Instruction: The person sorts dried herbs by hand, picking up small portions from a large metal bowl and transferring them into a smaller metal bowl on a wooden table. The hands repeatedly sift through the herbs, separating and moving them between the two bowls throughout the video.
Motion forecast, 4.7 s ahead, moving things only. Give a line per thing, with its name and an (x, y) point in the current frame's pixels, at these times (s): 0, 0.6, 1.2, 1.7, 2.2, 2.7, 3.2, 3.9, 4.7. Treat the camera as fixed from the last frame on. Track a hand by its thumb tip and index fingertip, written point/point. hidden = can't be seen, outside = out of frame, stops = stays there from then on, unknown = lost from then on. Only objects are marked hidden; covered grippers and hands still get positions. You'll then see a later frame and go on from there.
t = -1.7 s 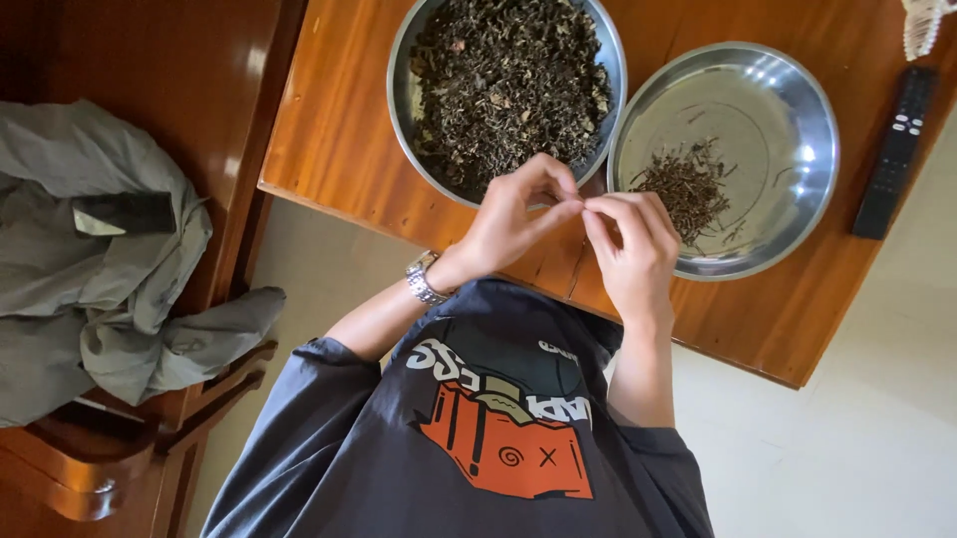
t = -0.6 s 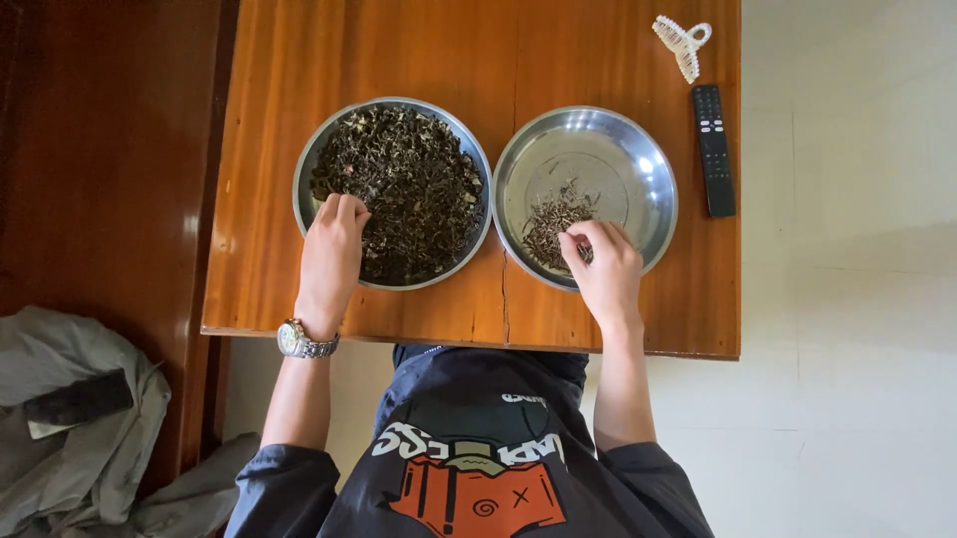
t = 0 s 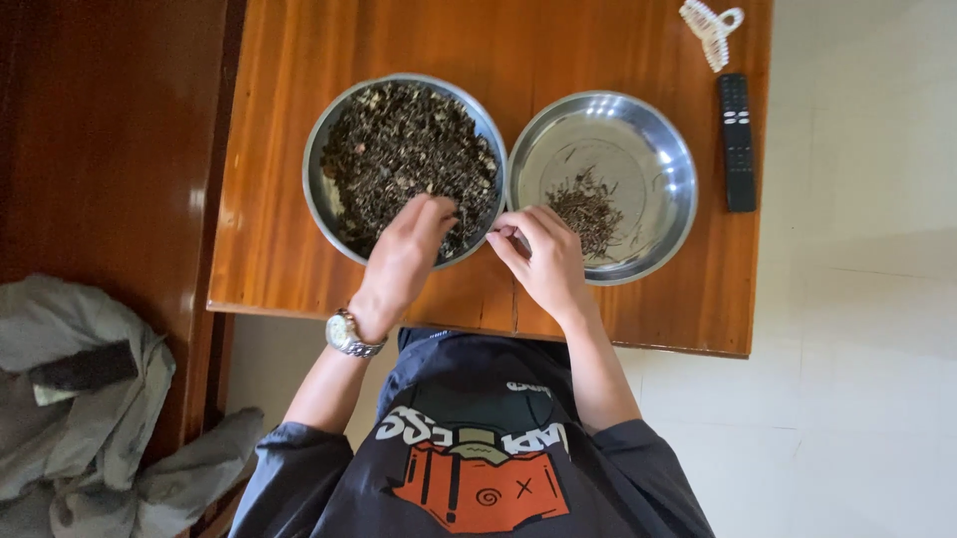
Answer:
dried herb sprig: hidden hidden hidden hidden hidden hidden hidden (380, 166) (434, 203)
left hand: (459, 219)/(453, 208) (471, 229)/(481, 216) (356, 205)/(376, 191) (357, 194)/(377, 180) (399, 190)/(393, 183) (401, 192)/(394, 191) (394, 191)/(392, 192) (411, 203)/(403, 203) (432, 213)/(429, 206)
right hand: (490, 230)/(495, 228) (481, 225)/(491, 227) (591, 210)/(590, 203) (571, 215)/(572, 209) (568, 216)/(570, 209) (562, 217)/(568, 211) (560, 219)/(566, 215) (527, 220)/(526, 211) (438, 206)/(441, 205)

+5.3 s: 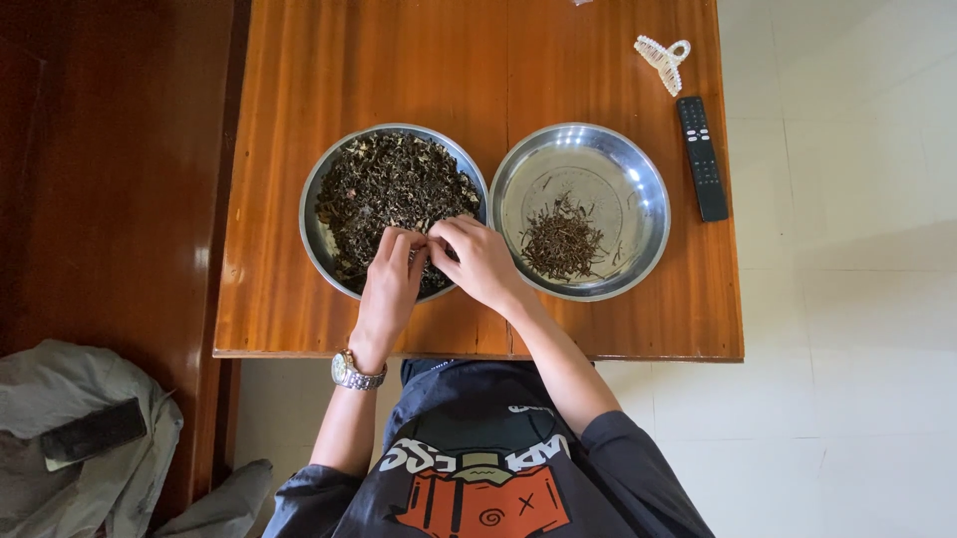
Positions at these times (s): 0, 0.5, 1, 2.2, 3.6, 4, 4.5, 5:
dried herb sprig: hidden hidden hidden hidden (407, 221) (458, 242) (497, 246) hidden
left hand: (426, 251)/(422, 246) (423, 253)/(421, 250) (418, 252)/(416, 252) (371, 228)/(370, 224) (409, 228)/(406, 230) (447, 253)/(455, 248) (475, 258)/(489, 253) (471, 261)/(470, 263)
right hand: (430, 240)/(433, 246) (430, 244)/(433, 246) (431, 247)/(435, 253) (562, 236)/(566, 231) (511, 245)/(510, 244) (489, 250)/(492, 249) (487, 254)/(496, 258) (539, 233)/(539, 231)

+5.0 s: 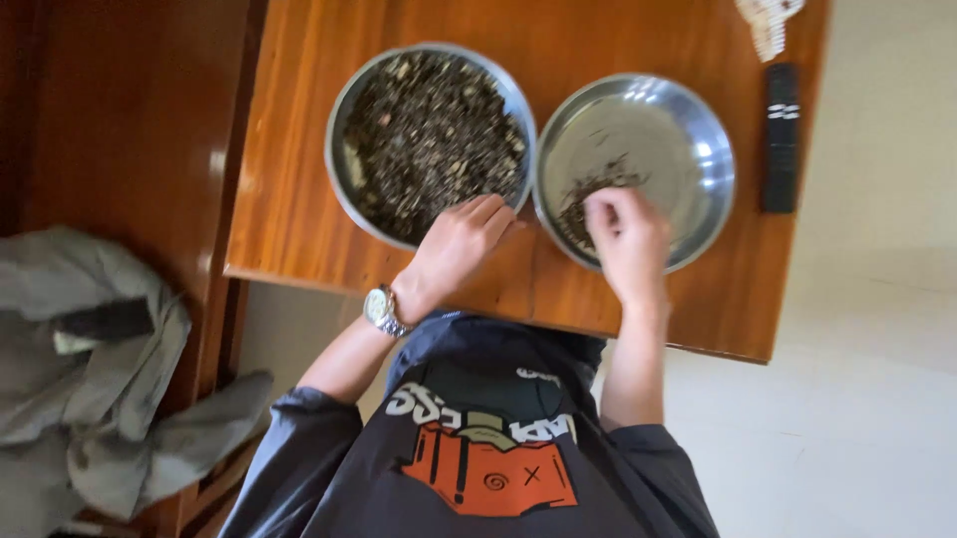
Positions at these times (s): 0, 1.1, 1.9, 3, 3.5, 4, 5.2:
left hand: (513, 220)/(510, 221) (416, 122)/(425, 124) (436, 123)/(430, 124) (523, 209)/(513, 210) (473, 166)/(481, 168) (404, 107)/(426, 106) (434, 109)/(414, 121)
right hand: (592, 200)/(592, 198) (604, 201)/(602, 201) (589, 209)/(591, 205) (525, 208)/(531, 205) (590, 200)/(585, 199) (605, 209)/(600, 200) (592, 213)/(588, 205)

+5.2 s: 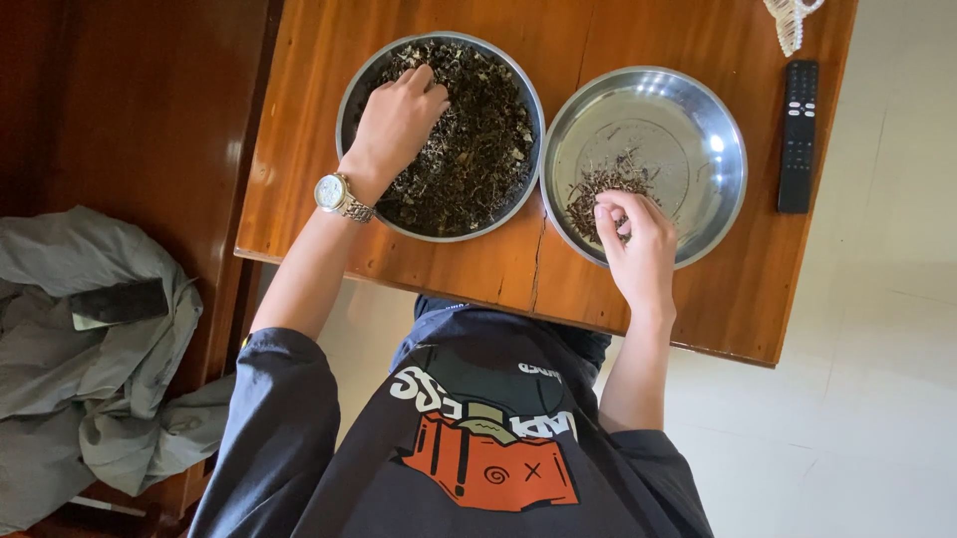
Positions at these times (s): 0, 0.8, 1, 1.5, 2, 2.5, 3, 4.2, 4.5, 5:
left hand: (448, 101)/(427, 112) (459, 117)/(441, 109) (454, 112)/(443, 107) (435, 136)/(429, 145) (428, 158)/(428, 133) (437, 187)/(431, 202) (466, 214)/(458, 219) (528, 225)/(521, 224) (488, 191)/(478, 133) (454, 179)/(457, 155)
right hand: (602, 208)/(598, 200) (615, 275)/(612, 266) (615, 298)/(614, 290) (605, 364)/(602, 358) (592, 442)/(590, 435) (591, 418)/(588, 406) (578, 350)/(573, 345) (536, 217)/(542, 221) (609, 201)/(604, 203) (622, 203)/(625, 200)

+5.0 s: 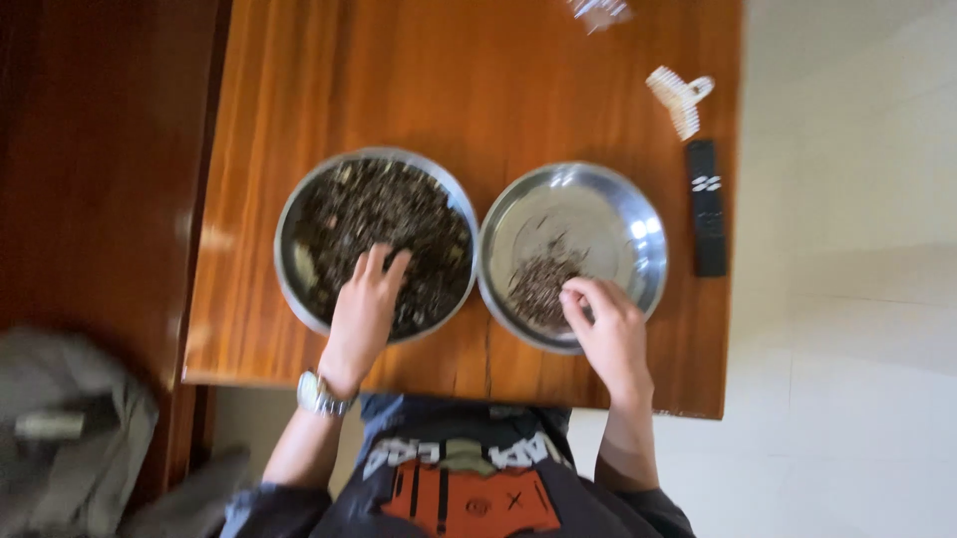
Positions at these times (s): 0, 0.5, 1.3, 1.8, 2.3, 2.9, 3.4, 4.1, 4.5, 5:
left hand: (403, 282)/(403, 259) (374, 271)/(368, 248) (355, 281)/(348, 286) (348, 270)/(357, 265) (364, 268)/(369, 267) (373, 277)/(366, 268) (386, 282)/(376, 281) (387, 276)/(382, 275) (389, 275)/(391, 273) (384, 265)/(380, 268)
right hand: (564, 294)/(566, 291) (516, 292)/(518, 286) (436, 278)/(432, 269) (431, 297)/(434, 287) (441, 306)/(440, 298) (455, 322)/(454, 321) (469, 324)/(470, 322) (463, 318)/(462, 315) (466, 319)/(465, 318) (483, 329)/(481, 325)

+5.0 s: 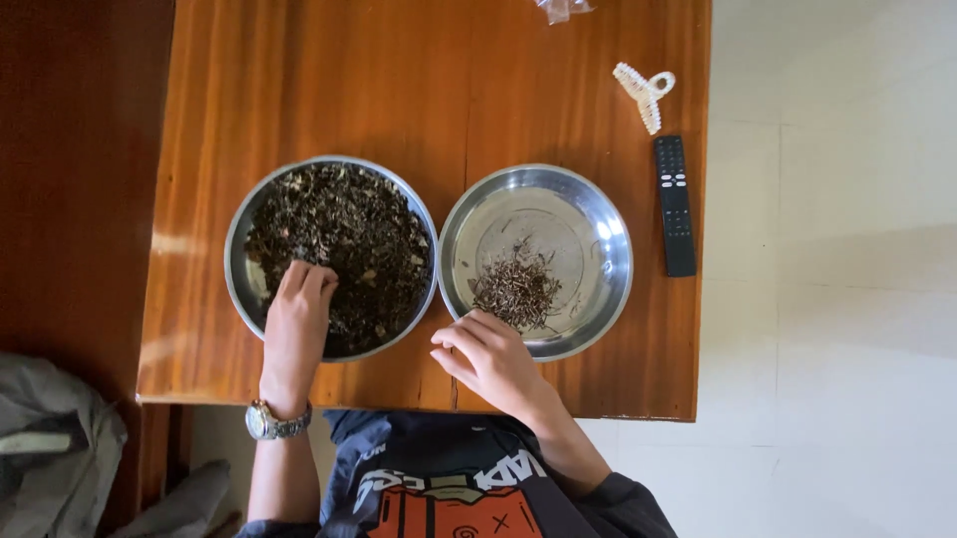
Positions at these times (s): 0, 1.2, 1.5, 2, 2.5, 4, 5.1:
left hand: (335, 283)/(331, 287) (345, 204)/(315, 175) (315, 199)/(312, 189) (319, 219)/(314, 209) (303, 198)/(315, 203) (308, 247)/(313, 246) (413, 315)/(409, 319)
right hand: (436, 348)/(433, 343) (408, 347)/(407, 344) (411, 350)/(410, 347) (412, 356)/(413, 352) (407, 357)/(407, 354) (412, 348)/(413, 344) (428, 326)/(428, 330)

